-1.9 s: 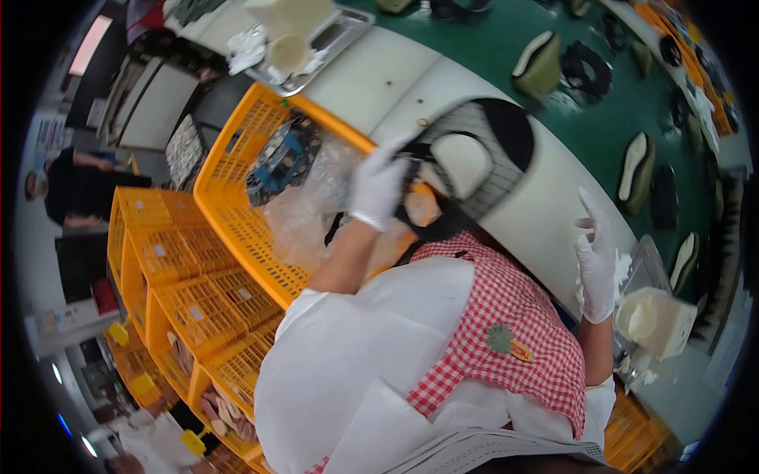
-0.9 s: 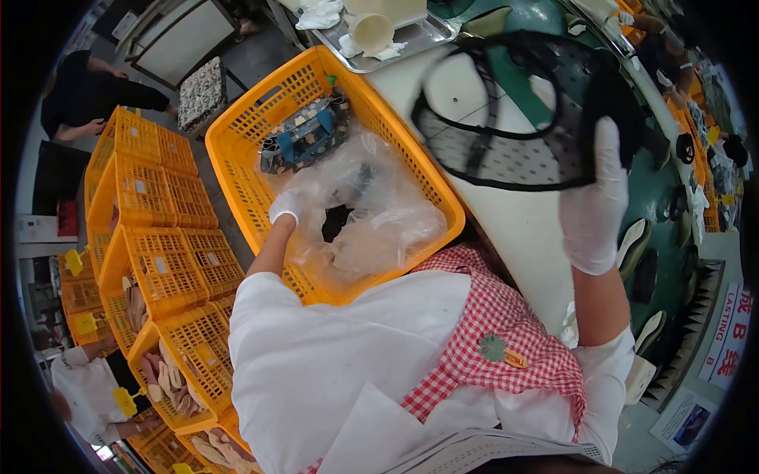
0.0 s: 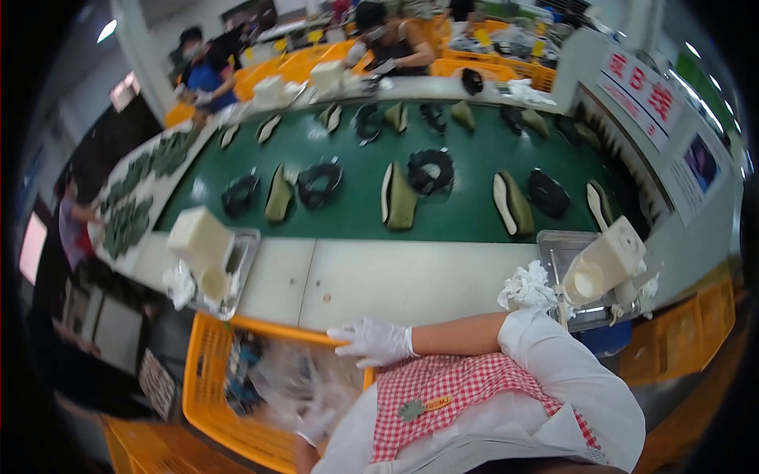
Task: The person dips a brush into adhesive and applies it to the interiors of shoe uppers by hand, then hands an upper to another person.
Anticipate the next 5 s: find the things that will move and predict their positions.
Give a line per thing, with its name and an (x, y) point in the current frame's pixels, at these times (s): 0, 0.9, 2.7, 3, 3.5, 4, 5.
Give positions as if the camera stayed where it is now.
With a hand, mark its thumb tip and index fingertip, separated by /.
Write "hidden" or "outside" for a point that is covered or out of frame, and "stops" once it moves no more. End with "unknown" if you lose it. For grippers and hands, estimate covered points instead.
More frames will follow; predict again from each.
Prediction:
clear plastic bag with black pieces: (304, 385) (287, 395) hidden hidden hidden hidden hidden
left hand: (312, 401)/(314, 390) (262, 436)/(260, 433) unknown
right hand: (361, 360)/(345, 349) (349, 341)/(342, 328) (367, 331)/(353, 326) (369, 333)/(352, 329) (435, 184)/(432, 171) (397, 268)/(392, 251) (374, 328)/(361, 307)

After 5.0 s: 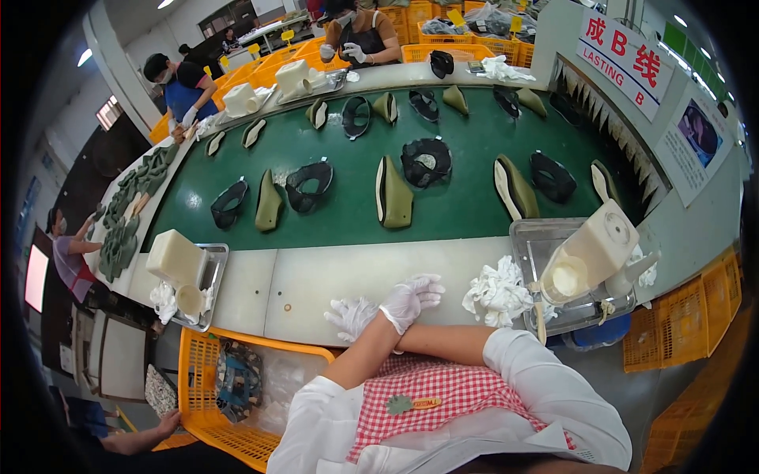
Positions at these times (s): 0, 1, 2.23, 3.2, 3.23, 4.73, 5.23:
left hand: (426, 278)/(437, 277) (407, 270)/(410, 256) (453, 296)/(450, 285) stops
right hand: (342, 334)/(329, 314) (353, 296)/(342, 271) (358, 297)/(350, 304) stops

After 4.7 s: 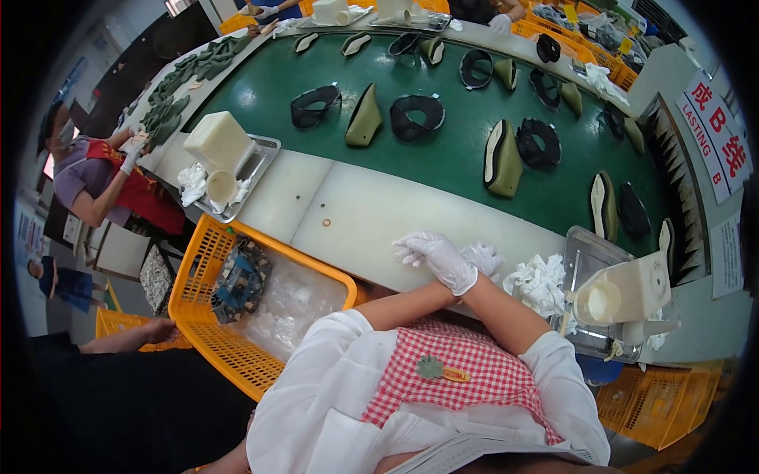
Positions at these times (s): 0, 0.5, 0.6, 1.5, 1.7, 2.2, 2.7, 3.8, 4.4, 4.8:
black mesh shoe upper: hidden hidden hidden hidden hidden hidden hidden (497, 193) (505, 172) (378, 234)
left hand: (493, 277)/(494, 263) (494, 277)/(494, 264) (494, 276)/(495, 263) (486, 264)/(490, 258) (486, 268)/(486, 262) (483, 271)/(487, 263) (484, 271)/(486, 264) (480, 272)/(483, 260) (444, 234)/(454, 230) (342, 259)/(359, 259)
right hand: (410, 240)/(397, 245) (411, 240)/(397, 245) (412, 239)/(397, 244) (378, 214)/(372, 194) (387, 240)/(379, 224) (389, 242)/(383, 239) (390, 243)/(384, 240) (444, 212)/(441, 195) (490, 180)/(487, 164) (390, 286)/(376, 274)

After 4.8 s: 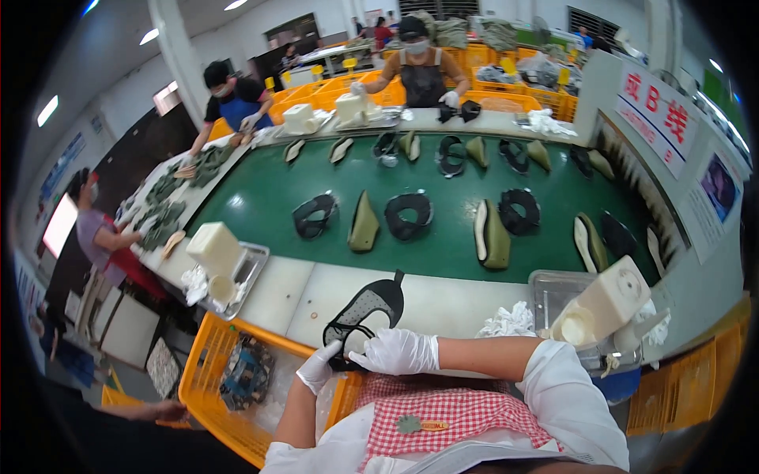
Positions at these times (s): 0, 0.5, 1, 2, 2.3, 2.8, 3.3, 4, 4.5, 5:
black mesh shoe upper: (365, 318) (257, 382) outside hidden hidden hidden hidden hidden hidden hidden
left hand: (335, 341)/(352, 340) (265, 411)/(272, 402) outside unknown
right hand: (376, 356)/(362, 348) (344, 351)/(320, 332) unknown

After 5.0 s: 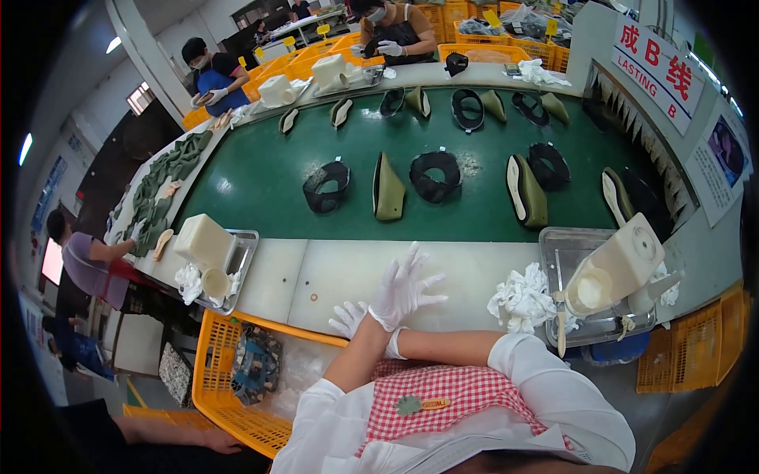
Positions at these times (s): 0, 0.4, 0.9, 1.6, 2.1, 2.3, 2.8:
left hand: (393, 259)/(420, 247) (398, 266)/(414, 257) (390, 261)/(395, 275) (388, 259)/(399, 266) stops

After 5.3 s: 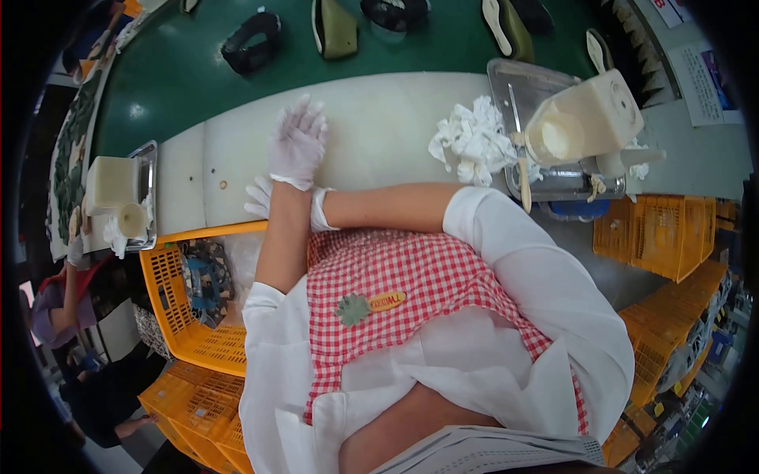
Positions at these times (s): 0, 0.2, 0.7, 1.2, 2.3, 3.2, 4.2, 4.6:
left hand: (281, 110)/(305, 98) (270, 113)/(289, 99) (281, 136)/(300, 122) (282, 117)/(302, 105) (236, 170)/(230, 160) (274, 182)/(274, 183) (215, 187)/(218, 182) unknown
right hand: (280, 206)/(262, 189) (265, 236)/(238, 217) (275, 237)/(250, 221) (271, 228)/(245, 208) (285, 211)/(263, 201) (277, 181)/(270, 166) (281, 183)/(274, 178) (275, 183)/(268, 180)

